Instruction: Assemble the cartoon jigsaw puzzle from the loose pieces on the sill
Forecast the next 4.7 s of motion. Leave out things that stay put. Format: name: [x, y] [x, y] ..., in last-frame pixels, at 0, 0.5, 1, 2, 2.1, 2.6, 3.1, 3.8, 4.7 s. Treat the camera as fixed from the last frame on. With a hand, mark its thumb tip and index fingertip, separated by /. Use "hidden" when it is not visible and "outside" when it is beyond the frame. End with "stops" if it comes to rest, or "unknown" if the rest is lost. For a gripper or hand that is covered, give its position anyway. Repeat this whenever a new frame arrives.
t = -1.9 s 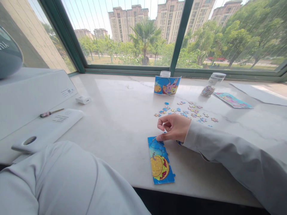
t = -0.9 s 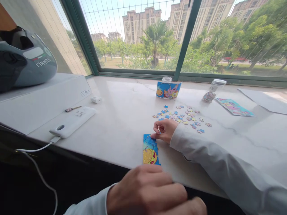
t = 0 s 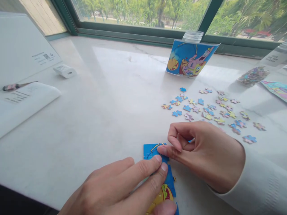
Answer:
left hand: [171, 175]/[164, 155] [178, 204]/[171, 166] [169, 206]/[170, 174] [193, 189]/[183, 160] [193, 190]/[182, 161] [190, 195]/[179, 163] unknown
right hand: [160, 147]/[178, 150] [161, 143]/[177, 145] [163, 145]/[180, 147] [168, 141]/[173, 138] [166, 145]/[170, 140] [161, 143]/[164, 144] [162, 141]/[166, 146] [161, 142]/[163, 144] [163, 142]/[162, 144]

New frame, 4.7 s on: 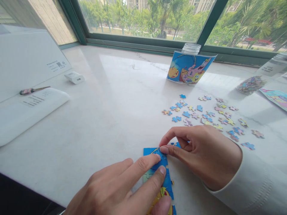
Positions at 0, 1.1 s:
left hand: [180, 199]/[172, 172] [155, 187]/[167, 176]
right hand: [162, 146]/[162, 148] [166, 153]/[169, 149]

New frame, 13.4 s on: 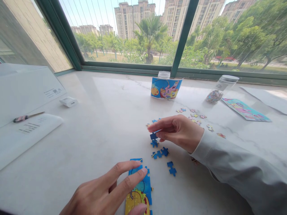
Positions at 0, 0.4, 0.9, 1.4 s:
blue jigsaw piece: [153, 136] [171, 116] [169, 115] hidden
right hand: [158, 136]/[149, 130] [170, 116]/[169, 111] [171, 116]/[172, 112] [176, 112]/[174, 110]

